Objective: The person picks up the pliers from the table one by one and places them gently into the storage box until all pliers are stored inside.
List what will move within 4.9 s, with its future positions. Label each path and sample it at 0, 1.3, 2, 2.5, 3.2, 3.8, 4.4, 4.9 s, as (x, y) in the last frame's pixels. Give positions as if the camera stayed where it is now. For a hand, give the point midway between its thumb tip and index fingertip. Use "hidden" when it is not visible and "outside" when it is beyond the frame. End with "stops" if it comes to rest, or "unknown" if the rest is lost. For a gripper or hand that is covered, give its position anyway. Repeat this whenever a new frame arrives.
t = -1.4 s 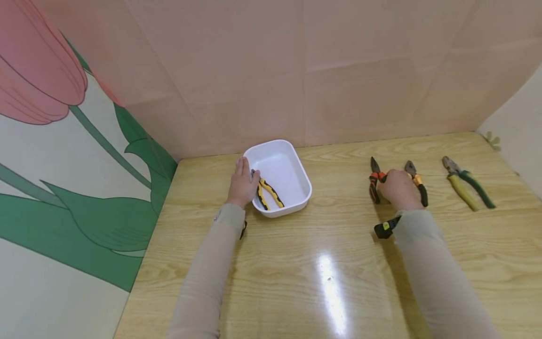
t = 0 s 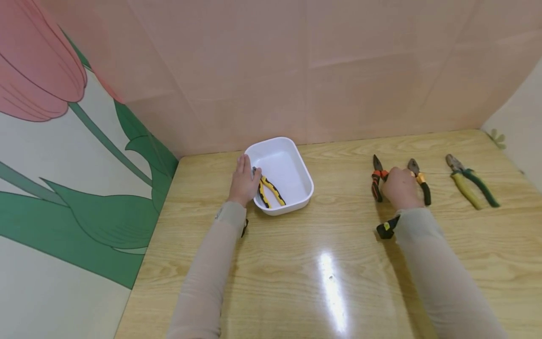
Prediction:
right hand: (400, 184) (393, 188) (393, 188) (387, 184) (385, 180) stops

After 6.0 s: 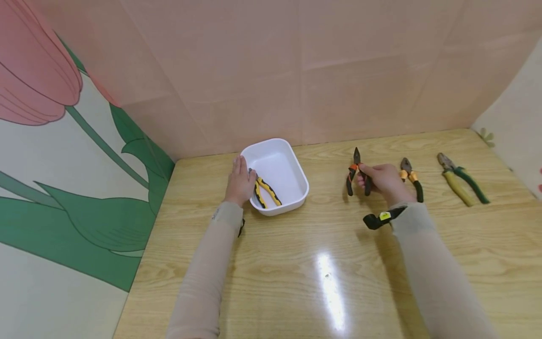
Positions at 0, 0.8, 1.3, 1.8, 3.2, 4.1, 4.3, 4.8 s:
black and red needle-nose pliers: (357, 169) (345, 159) (336, 156) (326, 156) (306, 159) (296, 159) (293, 159) (285, 163)
right hand: (368, 169) (357, 159) (348, 156) (338, 157) (318, 161) (307, 162) (305, 162) (297, 166)

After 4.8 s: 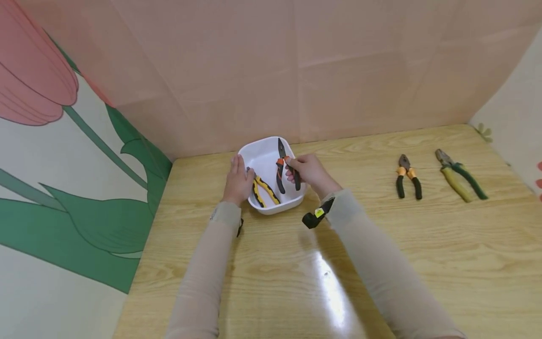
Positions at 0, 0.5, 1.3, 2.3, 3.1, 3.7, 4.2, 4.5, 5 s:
black and red needle-nose pliers: (284, 162) (279, 165) (270, 174) (266, 178) (265, 182) (265, 184) stops
right hand: (296, 165) (291, 168) (282, 176) (279, 181) (279, 185) stops

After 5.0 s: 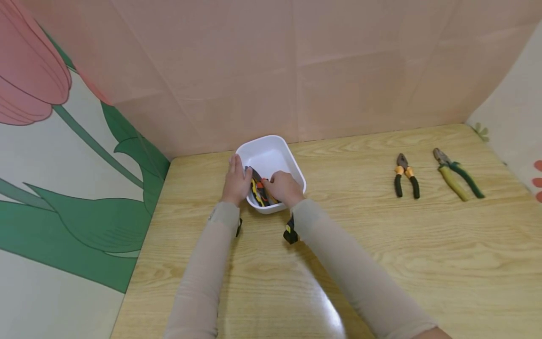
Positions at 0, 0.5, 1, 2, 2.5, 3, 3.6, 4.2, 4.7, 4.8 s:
right hand: (277, 184) (277, 185) (278, 185) (278, 181) (277, 178) (276, 179) (286, 176) (298, 172) (309, 167) (312, 165)

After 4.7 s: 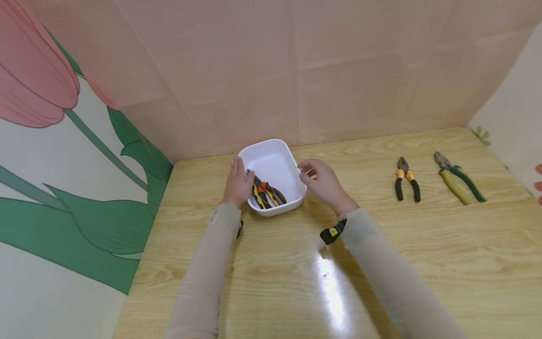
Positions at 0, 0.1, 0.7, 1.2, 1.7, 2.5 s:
right hand: (310, 170) (313, 168) (330, 162) (343, 159) (365, 153) (389, 150)

